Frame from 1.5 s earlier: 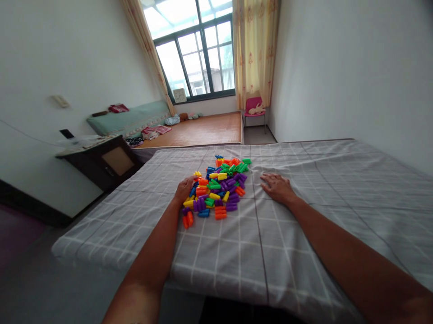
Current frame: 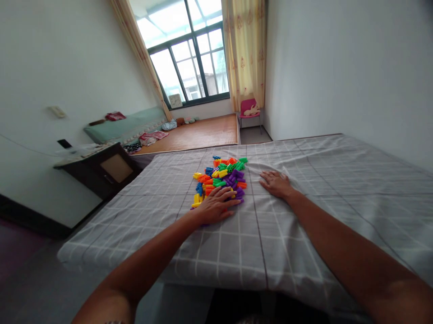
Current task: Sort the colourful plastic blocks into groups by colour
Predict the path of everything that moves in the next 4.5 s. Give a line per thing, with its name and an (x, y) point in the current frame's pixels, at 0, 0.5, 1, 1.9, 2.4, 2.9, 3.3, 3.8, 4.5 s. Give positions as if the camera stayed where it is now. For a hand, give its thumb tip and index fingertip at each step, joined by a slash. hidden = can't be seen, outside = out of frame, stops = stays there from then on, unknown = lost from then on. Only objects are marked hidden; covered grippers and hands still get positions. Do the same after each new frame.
pile of colourful plastic blocks: (221, 182) (219, 179) (216, 179) (212, 181) (210, 177) (210, 177) (209, 179) stops
left hand: (233, 215)/(242, 202) (226, 207)/(233, 191) (223, 192)/(232, 184) (256, 202)/(260, 189) (252, 196)/(256, 185) (250, 196)/(255, 185) (249, 210)/(256, 199) (251, 214)/(257, 205) (244, 198)/(250, 195)
right hand: (261, 181)/(260, 174) (288, 172)/(288, 167) (307, 177)/(309, 171) (284, 158)/(289, 153) (279, 152)/(285, 148) (286, 158)/(290, 153) (323, 174)/(329, 167) (322, 173)/(327, 171) (233, 173)/(231, 171)

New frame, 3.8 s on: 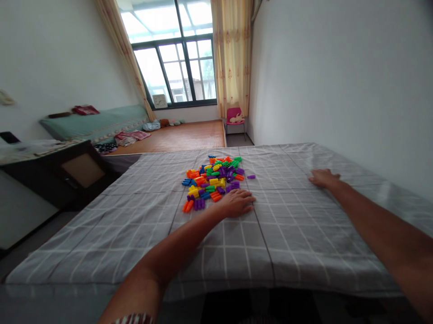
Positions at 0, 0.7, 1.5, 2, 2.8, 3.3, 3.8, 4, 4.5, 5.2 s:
pile of colourful plastic blocks: (212, 180) (210, 179) (213, 178) (210, 179) (213, 180) (226, 184) (224, 184) (225, 184) (228, 184) (229, 176)
left hand: (254, 209)/(257, 200) (245, 195)/(249, 192) (241, 193)/(246, 192) (241, 193)/(247, 192) (197, 171)/(197, 170) (219, 170)/(222, 168) (210, 161)/(210, 166) (212, 162)/(216, 164) (213, 189)/(212, 183) (248, 206)/(251, 204)
right hand: (306, 173)/(308, 171) (232, 172)/(229, 171) (236, 172)/(232, 172) (238, 173)/(235, 172) (238, 170)/(238, 177) (242, 166)/(240, 173) (241, 167)/(240, 174) (242, 167)/(241, 174) (243, 168)/(242, 175) (243, 164)/(242, 169)

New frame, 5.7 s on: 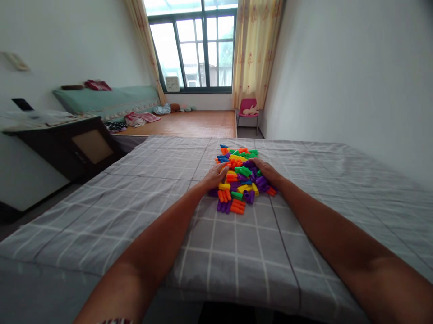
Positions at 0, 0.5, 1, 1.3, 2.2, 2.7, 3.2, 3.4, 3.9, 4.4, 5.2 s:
purple plastic block: hidden hidden hidden hidden hidden (256, 183) (260, 183) (263, 181) (288, 165) (282, 162) (284, 162)
green plastic block: hidden hidden (258, 158) (257, 157) (274, 166) (271, 167) (280, 171) stops
left hand: (227, 167)/(229, 163) (224, 158)/(227, 164) (220, 159)/(224, 163) stops
right hand: (254, 157)/(247, 161) (258, 155)/(248, 164) (266, 163)/(267, 158) (258, 160)/(257, 153) (273, 171)/(268, 164) (268, 173)/(263, 168) (266, 183)/(260, 179) (268, 177)/(264, 173) (289, 160)/(293, 164) (285, 165)/(283, 160) (261, 183)/(257, 176)

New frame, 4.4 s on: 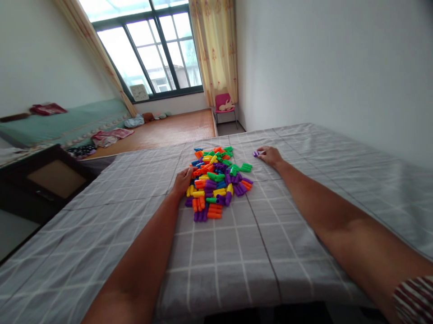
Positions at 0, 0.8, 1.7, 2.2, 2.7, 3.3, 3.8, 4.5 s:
purple plastic block: hidden (234, 177) (241, 169) (260, 144) (263, 154) hidden hidden (260, 154)
purple plastic block: hidden hidden hidden hidden hidden hidden (238, 169) (269, 155)
right hand: (260, 156)/(257, 152) (236, 182)/(232, 175) (243, 175)/(237, 171) (258, 152)/(254, 148) (265, 158)/(262, 152) (240, 170)/(238, 169) (239, 175)/(235, 167) (270, 158)/(267, 152)

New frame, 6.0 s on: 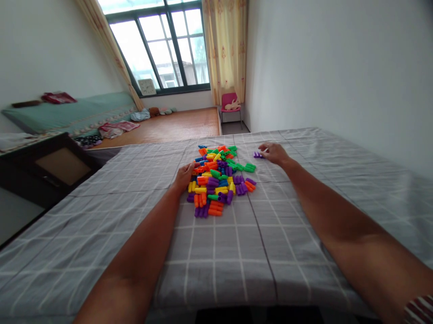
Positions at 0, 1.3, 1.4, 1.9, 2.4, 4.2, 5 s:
green plastic block: (250, 167) (250, 167) (250, 167) (250, 167) (251, 168) (295, 156) (295, 154)
green plastic block: hidden hidden hidden hidden (239, 167) (239, 167) (250, 171)
right hand: (259, 155)/(257, 151) (277, 151)/(282, 154) (277, 154)/(284, 157) (270, 150)/(270, 147) (255, 172)/(247, 167) (289, 150)/(292, 143) (248, 169)/(251, 169)

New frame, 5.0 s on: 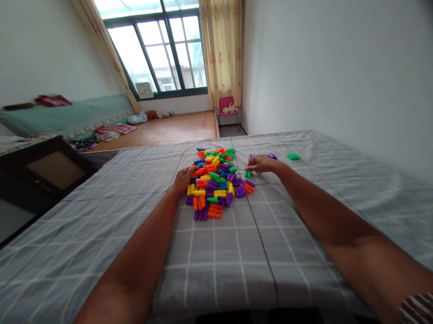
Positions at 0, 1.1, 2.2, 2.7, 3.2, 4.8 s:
green plastic block: (248, 173) (300, 155) stops
green plastic block: hidden (232, 169) (237, 167) (311, 150) (308, 155) (310, 155)
right hand: (247, 172)/(249, 171) (300, 155)/(303, 155) (243, 172)/(236, 166) (308, 154)/(310, 150) (311, 159)/(310, 154) unknown

